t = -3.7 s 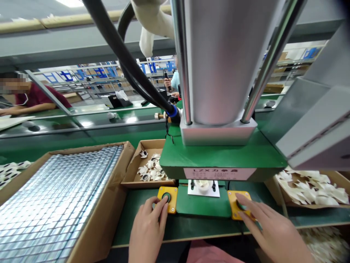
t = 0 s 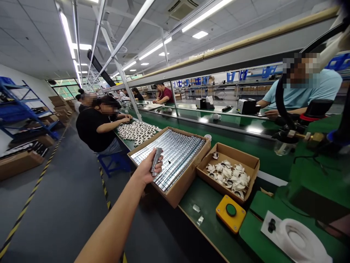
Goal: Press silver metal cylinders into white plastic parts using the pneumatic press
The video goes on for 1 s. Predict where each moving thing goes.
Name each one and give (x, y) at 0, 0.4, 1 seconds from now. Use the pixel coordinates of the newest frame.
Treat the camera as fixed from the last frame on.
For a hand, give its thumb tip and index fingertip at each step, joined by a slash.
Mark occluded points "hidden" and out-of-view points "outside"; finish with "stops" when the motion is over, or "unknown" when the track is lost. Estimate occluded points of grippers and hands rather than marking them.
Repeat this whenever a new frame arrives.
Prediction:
stack of silver metal cylinders: (156, 161) (218, 197) (232, 224)
left hand: (159, 149)/(165, 154) (214, 178)/(220, 171) (229, 201)/(236, 204)

